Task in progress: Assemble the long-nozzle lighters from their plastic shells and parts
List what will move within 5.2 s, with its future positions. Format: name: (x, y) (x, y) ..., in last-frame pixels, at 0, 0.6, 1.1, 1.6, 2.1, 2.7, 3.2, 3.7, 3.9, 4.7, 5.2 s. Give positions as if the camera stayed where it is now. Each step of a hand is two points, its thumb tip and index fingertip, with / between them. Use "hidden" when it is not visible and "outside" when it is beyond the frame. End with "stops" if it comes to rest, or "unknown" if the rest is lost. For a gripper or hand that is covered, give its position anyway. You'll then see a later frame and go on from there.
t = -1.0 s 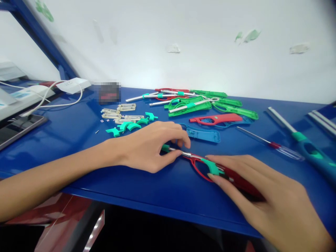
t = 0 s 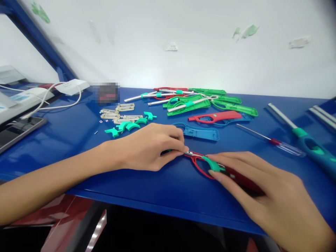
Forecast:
left hand: (182, 152)/(189, 156) (181, 150)/(188, 154) (182, 150)/(189, 155) (180, 150)/(188, 156) (180, 149)/(186, 154) (181, 148)/(190, 152) (179, 149)/(190, 149) (183, 149)/(187, 150) (184, 150)/(186, 150) (190, 158)/(194, 154) (189, 156)/(196, 156)
right hand: (217, 172)/(207, 160) (217, 171)/(207, 161) (216, 170)/(207, 161) (216, 169)/(206, 160) (217, 171)/(207, 161) (217, 168)/(206, 159) (217, 170)/(207, 161) (216, 170)/(207, 160) (215, 170)/(206, 161) (214, 174)/(206, 159) (225, 174)/(211, 162)

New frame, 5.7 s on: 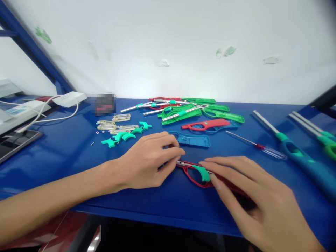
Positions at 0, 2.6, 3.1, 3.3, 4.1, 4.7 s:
small clear fuel tank with valve: hidden (108, 129) (130, 115) (138, 118) (189, 138) (215, 143)
left hand: (179, 155)/(186, 155) (123, 128)/(120, 126) (138, 114)/(138, 116) (159, 127)/(164, 128) (174, 138)/(181, 137) (191, 138)/(194, 140)

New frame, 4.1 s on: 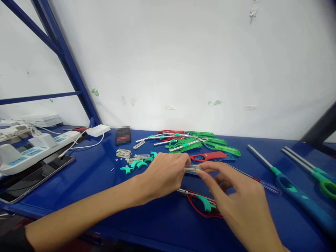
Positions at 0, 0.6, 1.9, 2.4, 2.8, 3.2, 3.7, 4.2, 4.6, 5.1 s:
small clear fuel tank with valve: (192, 169) (212, 174) (216, 184) (211, 186) (208, 190) (207, 193) (205, 192) (208, 189) stops
left hand: (180, 167)/(186, 167) (194, 169)/(196, 171) (202, 183)/(202, 184) (197, 179)/(199, 179) (194, 179)/(196, 183) (187, 176)/(195, 184) (184, 179)/(193, 187) (197, 177)/(196, 179) (199, 176)/(194, 178) (195, 179)/(197, 180)
right hand: (201, 171)/(200, 170) (218, 177)/(221, 177) (228, 185)/(223, 183) (215, 191)/(211, 183) (211, 199)/(205, 187) (206, 201)/(204, 191) (204, 200)/(201, 200) (210, 196)/(207, 185) stops

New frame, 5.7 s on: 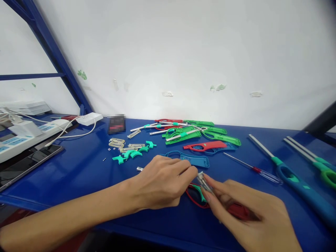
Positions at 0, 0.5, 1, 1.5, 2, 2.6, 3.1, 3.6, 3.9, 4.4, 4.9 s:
red lighter shell with metal nozzle and teal trigger: (198, 195) (198, 195) (198, 195) (198, 195) (206, 194) stops
small clear fuel tank with valve: (205, 183) (203, 186) (200, 185) (208, 178) (239, 187) (231, 195) (229, 197) stops
left hand: (182, 172)/(188, 180) (181, 173)/(189, 181) (178, 172)/(188, 180) (189, 167)/(197, 173) (198, 184)/(204, 187) (205, 196)/(210, 193) (206, 200)/(208, 194) stops
right hand: (207, 190)/(199, 182) (203, 192)/(201, 199) (200, 191)/(202, 205) (208, 187)/(203, 180) (242, 182)/(232, 184) (236, 193)/(227, 196) (232, 194)/(223, 194) (234, 196)/(222, 191) (233, 194)/(222, 192) (234, 193)/(228, 198) (234, 194)/(226, 197)

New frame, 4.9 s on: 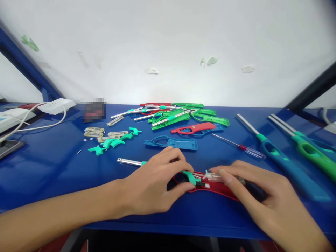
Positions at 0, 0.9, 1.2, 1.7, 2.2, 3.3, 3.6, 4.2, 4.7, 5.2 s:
left hand: (193, 183)/(195, 176) (198, 186)/(202, 177) (196, 182)/(201, 176) (197, 184)/(202, 177) (194, 174)/(201, 177) (196, 173)/(201, 180) (197, 173)/(201, 179) (196, 173)/(200, 180) (195, 171)/(202, 174) (194, 170)/(200, 176)
right hand: (221, 175)/(213, 178) (222, 176)/(215, 179) (220, 176)/(212, 176) (221, 176)/(210, 173) (221, 177)/(211, 176) (221, 180)/(210, 178) (222, 181)/(209, 178) (220, 180)/(206, 178) (227, 178)/(215, 176) (226, 178)/(212, 172)

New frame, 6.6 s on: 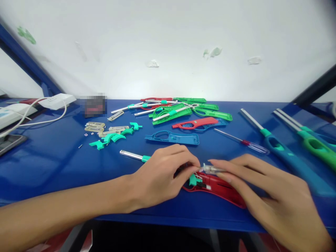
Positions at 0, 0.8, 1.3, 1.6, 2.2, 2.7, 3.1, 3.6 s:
red lighter shell with metal nozzle and teal trigger: (195, 181) (194, 181) (194, 182) (195, 182) (196, 183) (196, 183) (196, 184) (201, 188)
small clear fuel tank with valve: (213, 169) (216, 171) (216, 180) (216, 181) (215, 183) (212, 183) (211, 184) (211, 187)
left hand: (193, 167)/(198, 172) (192, 166)/(201, 164) (194, 193)/(193, 177) (195, 191)/(193, 179) (195, 182)/(194, 179) (194, 182)/(193, 181) (194, 182)/(193, 181) (197, 189)/(200, 180)
right hand: (226, 174)/(212, 170) (225, 175)/(215, 170) (224, 181)/(216, 181) (226, 180)/(217, 180) (222, 182)/(215, 184) (226, 190)/(213, 181) (228, 200)/(212, 183) (241, 215)/(216, 189)

